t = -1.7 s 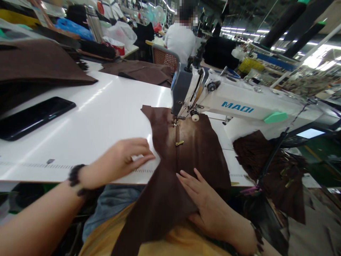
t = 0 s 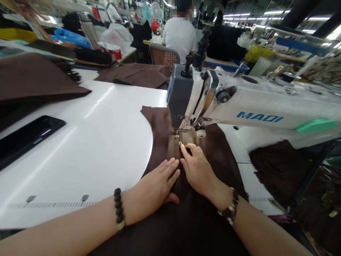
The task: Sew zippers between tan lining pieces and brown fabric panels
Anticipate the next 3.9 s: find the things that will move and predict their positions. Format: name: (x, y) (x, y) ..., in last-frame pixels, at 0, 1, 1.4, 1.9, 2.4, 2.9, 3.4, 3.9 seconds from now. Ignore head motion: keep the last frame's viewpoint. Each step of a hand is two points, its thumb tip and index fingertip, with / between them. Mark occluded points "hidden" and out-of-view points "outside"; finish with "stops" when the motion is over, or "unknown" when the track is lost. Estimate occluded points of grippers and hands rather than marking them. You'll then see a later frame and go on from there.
brown fabric panel with zipper: (186, 181) (183, 167) (182, 159) (180, 146) (179, 140) (178, 139) (188, 154) (193, 162)
left hand: (178, 203)/(179, 171) (178, 188)/(180, 165) (178, 180)/(179, 160) (177, 161)/(180, 148) (175, 150)/(179, 144) (175, 148)/(179, 143) (170, 143)/(172, 141) (181, 162)/(176, 143)
right hand: (183, 158)/(181, 146) (186, 162)/(180, 148) (187, 156)/(180, 144) (184, 144)/(180, 137) (184, 138)/(181, 141) (184, 138)/(181, 140) (189, 156)/(191, 144) (184, 150)/(180, 138)

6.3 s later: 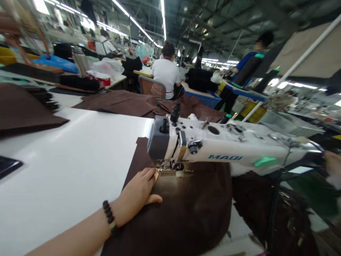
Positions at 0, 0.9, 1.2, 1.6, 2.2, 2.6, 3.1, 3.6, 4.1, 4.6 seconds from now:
brown fabric panel with zipper: (178, 199) (184, 180) (180, 181) (180, 181) (175, 179) (178, 182) (176, 195) (175, 202) stops
left hand: (161, 201)/(159, 175) (159, 197)/(159, 172) (160, 198)/(161, 173) (159, 201)/(161, 175) (163, 189)/(162, 177) (159, 202)/(162, 176) stops

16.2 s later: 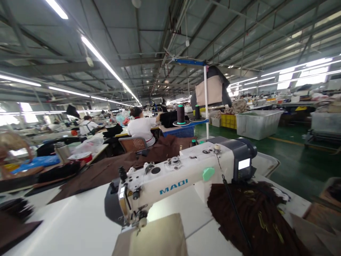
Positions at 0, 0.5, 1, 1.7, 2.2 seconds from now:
tan lining piece: (153, 240) (159, 255) outside outside outside

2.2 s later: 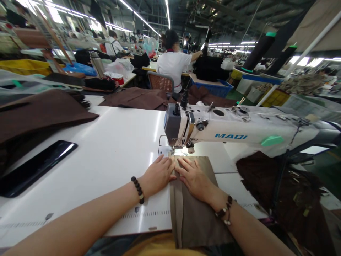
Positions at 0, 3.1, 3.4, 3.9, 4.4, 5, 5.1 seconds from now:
tan lining piece: (196, 201) (194, 189) stops
brown zipper with brass pull: hidden hidden hidden (208, 171) (174, 185) (175, 188) (175, 189)
right hand: (181, 176)/(174, 167) (310, 162)/(299, 162) outside (220, 180)/(212, 178) (180, 192)/(169, 182) (176, 188)/(168, 178) (172, 184)/(170, 179)

